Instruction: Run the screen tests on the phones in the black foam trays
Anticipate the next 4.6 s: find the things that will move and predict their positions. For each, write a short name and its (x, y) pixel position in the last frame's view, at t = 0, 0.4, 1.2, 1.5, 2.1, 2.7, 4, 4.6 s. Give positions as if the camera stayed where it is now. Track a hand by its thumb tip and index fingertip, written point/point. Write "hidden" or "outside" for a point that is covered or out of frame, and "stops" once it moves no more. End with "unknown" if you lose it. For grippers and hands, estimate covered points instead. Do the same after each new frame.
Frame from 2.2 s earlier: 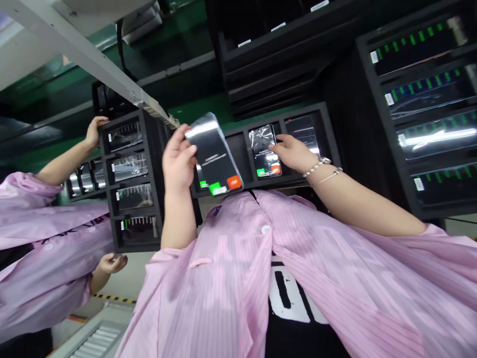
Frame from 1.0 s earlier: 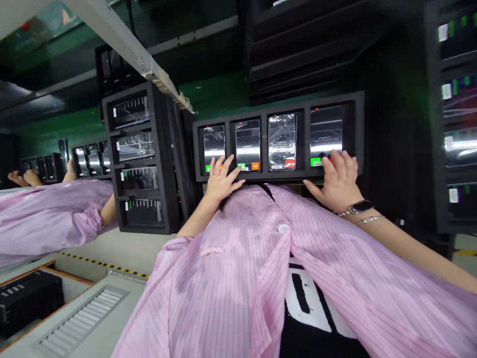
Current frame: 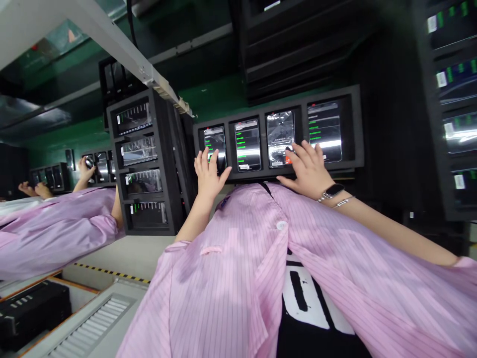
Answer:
left hand: (230, 168)/(217, 151) (228, 169)/(215, 156) (225, 170)/(216, 158) (225, 170)/(217, 159) (225, 170)/(217, 159) (225, 170)/(218, 160) (245, 166)/(239, 154) (246, 161)/(237, 144)
right hand: (277, 177)/(283, 151) (272, 176)/(276, 156) (272, 176)/(275, 157) (272, 175)/(275, 157) (273, 175)/(275, 157) (274, 176)/(275, 157) (281, 159)/(291, 147) (270, 166)/(280, 141)

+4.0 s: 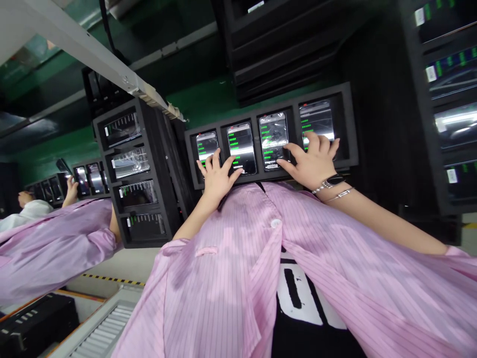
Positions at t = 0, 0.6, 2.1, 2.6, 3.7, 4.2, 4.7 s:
left hand: (241, 170)/(234, 158) (241, 165)/(231, 148) (209, 118)/(204, 114) (241, 107)/(235, 100) (205, 164)/(192, 154) (207, 164)/(195, 155) (209, 166)/(206, 162)
right hand: (276, 161)/(285, 148) (266, 169)/(274, 143) (305, 91)/(308, 86) (263, 100)/(269, 108) (309, 154)/(306, 142) (262, 166)/(258, 152) (274, 165)/(276, 145)

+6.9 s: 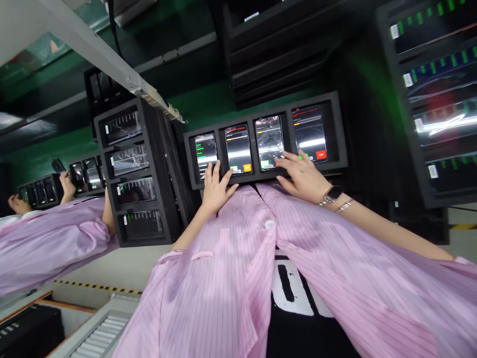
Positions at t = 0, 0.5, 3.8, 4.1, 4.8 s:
black foam tray with four phones: (257, 144) (257, 144) (293, 124) (341, 111) (458, 78)
black smartphone: (238, 149) (238, 149) (256, 131) (305, 108) (457, 37)
left hand: (237, 184)/(233, 170) (237, 181)/(229, 164) (188, 173)/(168, 150) (233, 96)/(225, 75) (232, 139)/(230, 135)
right hand: (279, 176)/(273, 164) (286, 171)/(284, 157) (413, 150)/(415, 132) unknown

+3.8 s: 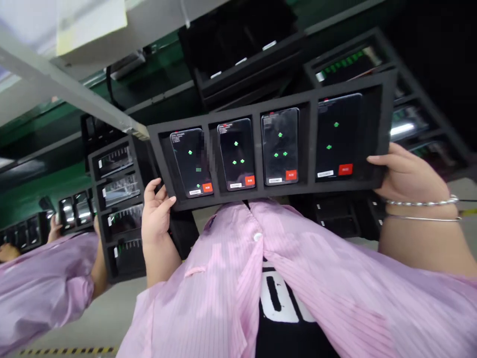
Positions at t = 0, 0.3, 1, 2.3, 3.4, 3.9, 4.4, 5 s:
black foam tray with four phones: (265, 147) (300, 134) (379, 104) (390, 104) stops
black smartphone: (236, 155) (272, 134) (366, 79) (375, 82) stops
left hand: (178, 198)/(160, 179) (210, 132)/(203, 117) (218, 163)/(217, 159) (208, 180)/(201, 170) (231, 168)/(232, 153) (261, 159)/(265, 142) (233, 187)/(227, 175) (228, 185)/(221, 175)

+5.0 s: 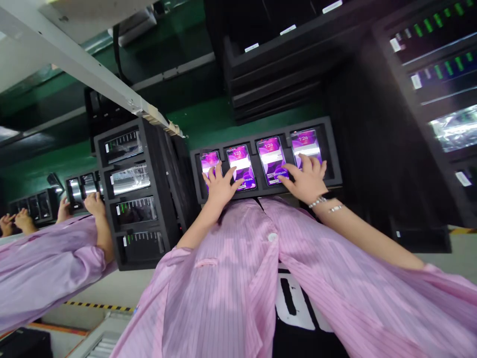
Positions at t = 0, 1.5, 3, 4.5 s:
left hand: (241, 179)/(234, 167) (241, 182)/(236, 170) (240, 180)/(229, 166) (219, 181)/(204, 171)
right hand: (278, 175)/(282, 166) (283, 179)/(292, 160) (268, 177)/(271, 157) (293, 171)/(303, 150)

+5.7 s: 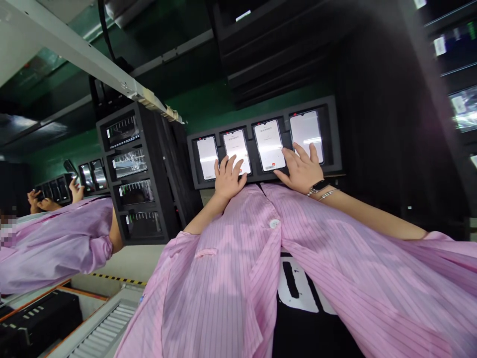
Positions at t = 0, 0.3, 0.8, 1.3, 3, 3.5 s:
left hand: (245, 172)/(242, 161) (245, 172)/(243, 161) (239, 171)/(234, 159) (221, 176)/(214, 168) (214, 183)/(211, 175) (214, 179)/(210, 170)
right hand: (275, 170)/(281, 149) (274, 170)/(276, 154) (304, 170)/(315, 149) (309, 141)/(316, 122) (277, 78)/(277, 92) outside

